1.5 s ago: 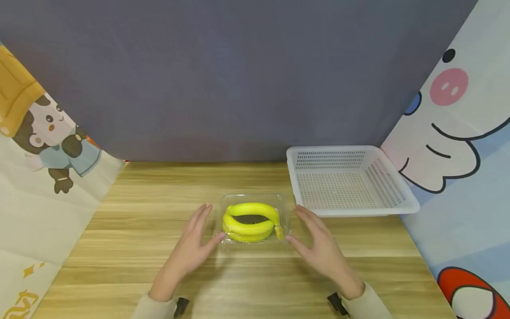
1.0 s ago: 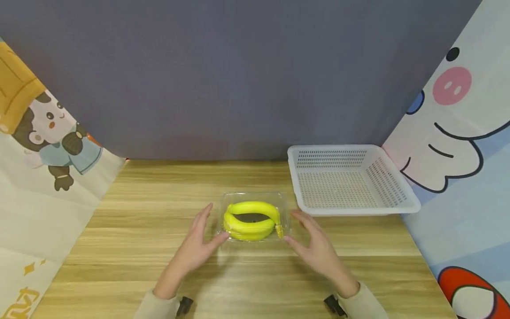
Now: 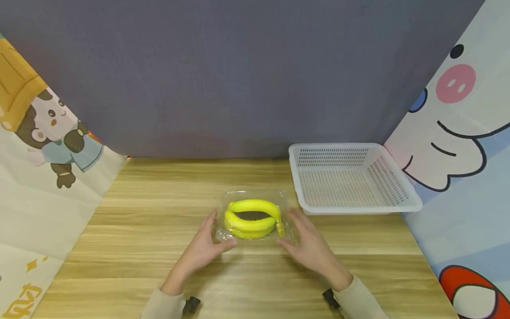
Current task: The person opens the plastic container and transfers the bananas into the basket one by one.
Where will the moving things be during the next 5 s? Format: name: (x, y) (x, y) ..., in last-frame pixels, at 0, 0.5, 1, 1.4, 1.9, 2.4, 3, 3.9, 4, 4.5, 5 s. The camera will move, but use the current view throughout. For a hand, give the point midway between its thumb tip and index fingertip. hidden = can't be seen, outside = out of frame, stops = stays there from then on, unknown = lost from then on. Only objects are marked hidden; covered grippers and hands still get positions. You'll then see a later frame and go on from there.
right hand: (285, 228) (281, 227) (276, 227) (273, 228) (273, 228) (272, 228) (272, 226) (273, 226) (273, 225) (272, 225) (273, 221)

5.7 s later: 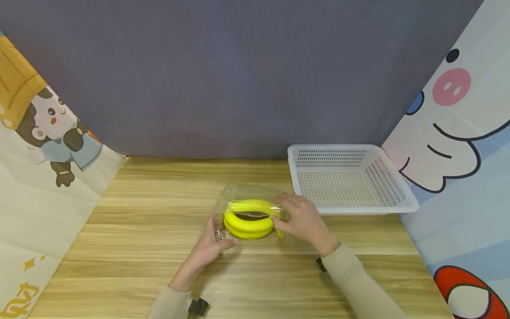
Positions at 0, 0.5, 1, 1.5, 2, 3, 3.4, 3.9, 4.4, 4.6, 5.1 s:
clear plastic clamshell container: (253, 212) (253, 212) (254, 212) (254, 211) (254, 209) (254, 204) (255, 203) (255, 200) stops
right hand: (274, 210) (275, 202) (278, 195) (281, 190) (283, 184) (284, 172) (288, 167) (293, 166) (297, 166) (297, 167) (293, 171)

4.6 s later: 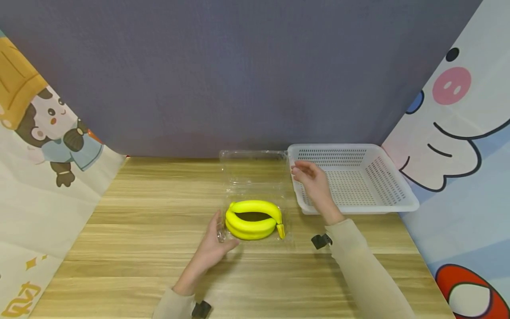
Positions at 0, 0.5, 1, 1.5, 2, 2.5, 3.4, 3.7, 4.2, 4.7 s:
right hand: (297, 166) (293, 171) (288, 176) (284, 180) (284, 180) (286, 181) (275, 188) (273, 188) (270, 191) (268, 194)

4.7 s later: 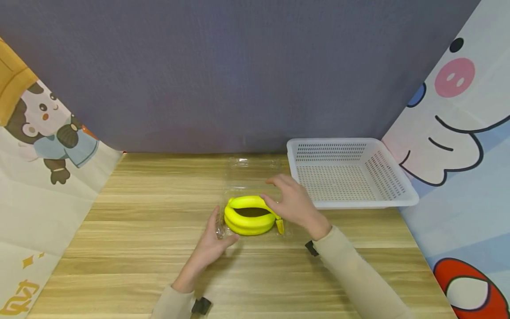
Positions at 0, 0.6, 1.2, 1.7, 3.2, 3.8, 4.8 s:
right hand: (266, 190) (264, 194) (262, 195) (260, 197) (256, 201) stops

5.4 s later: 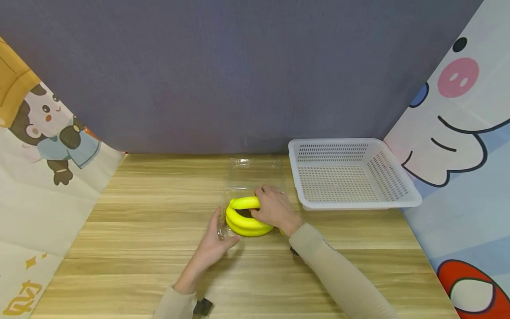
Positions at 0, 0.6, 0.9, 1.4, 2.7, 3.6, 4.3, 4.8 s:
yellow banana: (257, 202) (256, 202) (256, 203) (257, 202) (253, 194) (258, 190) (262, 186) (265, 180)
right hand: (255, 202) (256, 203) (256, 203) (256, 202) (252, 197) (256, 194) (260, 189) (264, 183)

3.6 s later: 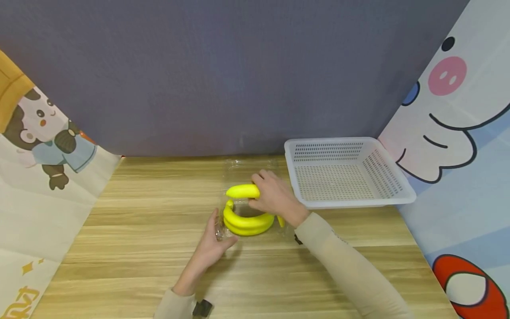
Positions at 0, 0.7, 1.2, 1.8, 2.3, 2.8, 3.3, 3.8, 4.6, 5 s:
yellow banana: (256, 191) (259, 186) (263, 180) (266, 173) (275, 167) (283, 164) (294, 160) (303, 154) (314, 146) (321, 147)
right hand: (253, 194) (257, 189) (261, 183) (265, 176) (274, 171) (283, 168) (293, 163) (304, 157) (315, 149) (322, 150)

